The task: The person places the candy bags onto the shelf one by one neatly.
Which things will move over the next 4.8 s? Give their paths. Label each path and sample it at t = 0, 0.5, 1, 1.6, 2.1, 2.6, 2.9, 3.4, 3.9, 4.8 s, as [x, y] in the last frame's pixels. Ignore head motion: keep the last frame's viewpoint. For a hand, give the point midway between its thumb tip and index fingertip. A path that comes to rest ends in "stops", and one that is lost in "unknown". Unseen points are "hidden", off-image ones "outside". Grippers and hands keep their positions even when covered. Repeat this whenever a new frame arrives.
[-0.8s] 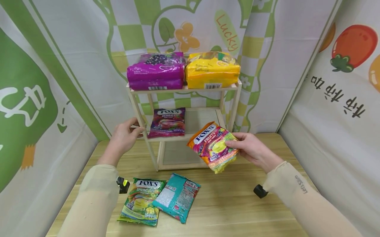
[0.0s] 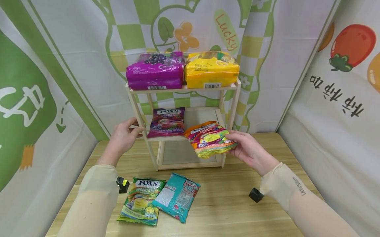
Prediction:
orange Fox's Fruits candy bag: [210, 139] [209, 138] [206, 132] [204, 130] stops
right hand: [220, 133] [220, 132] [217, 132] [214, 134] [213, 135] [211, 137] [211, 138] [209, 138] [203, 139] [204, 142]

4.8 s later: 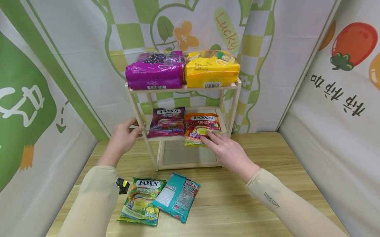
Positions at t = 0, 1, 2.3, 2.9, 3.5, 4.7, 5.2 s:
orange Fox's Fruits candy bag: [203, 129] [203, 126] [203, 122] stops
right hand: [204, 141] [203, 137] [203, 132] [203, 131] [202, 130] [204, 129] [211, 131]

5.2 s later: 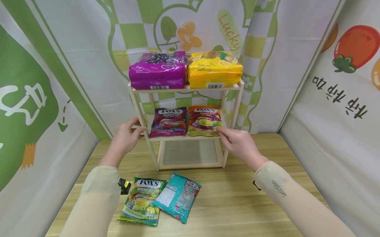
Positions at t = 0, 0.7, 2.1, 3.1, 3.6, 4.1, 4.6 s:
left hand: [142, 124] [142, 123] [132, 172] [133, 187] stops
right hand: [213, 131] [224, 134] stops

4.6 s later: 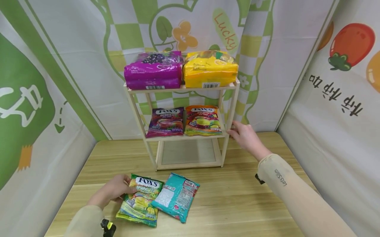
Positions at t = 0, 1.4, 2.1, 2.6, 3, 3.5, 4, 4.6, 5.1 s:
green Fox's candy bag: [141, 200] [138, 193] [144, 189] [153, 183] [158, 181] [163, 179] [167, 177] [169, 175] [170, 175]
left hand: [131, 186] [131, 179] [136, 175] [144, 171] [149, 169] [153, 166] [156, 165] stops

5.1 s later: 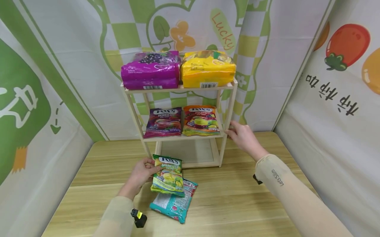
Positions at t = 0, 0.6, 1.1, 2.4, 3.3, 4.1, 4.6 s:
green Fox's candy bag: [168, 175] [170, 173] [170, 172] [170, 174] [169, 172] [169, 169] [169, 167]
left hand: [154, 164] [155, 162] [155, 163] [165, 179] [168, 178] [168, 175] [169, 173]

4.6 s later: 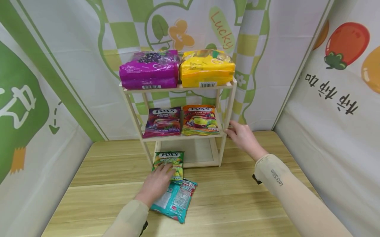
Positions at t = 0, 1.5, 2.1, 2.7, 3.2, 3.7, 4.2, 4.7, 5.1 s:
green Fox's candy bag: [169, 167] [169, 163] [169, 161] [169, 158] [169, 155] [169, 155] stops
left hand: [168, 173] [168, 166] [168, 165] [168, 162] [168, 161] [168, 160] [168, 159] [168, 158] [166, 161]

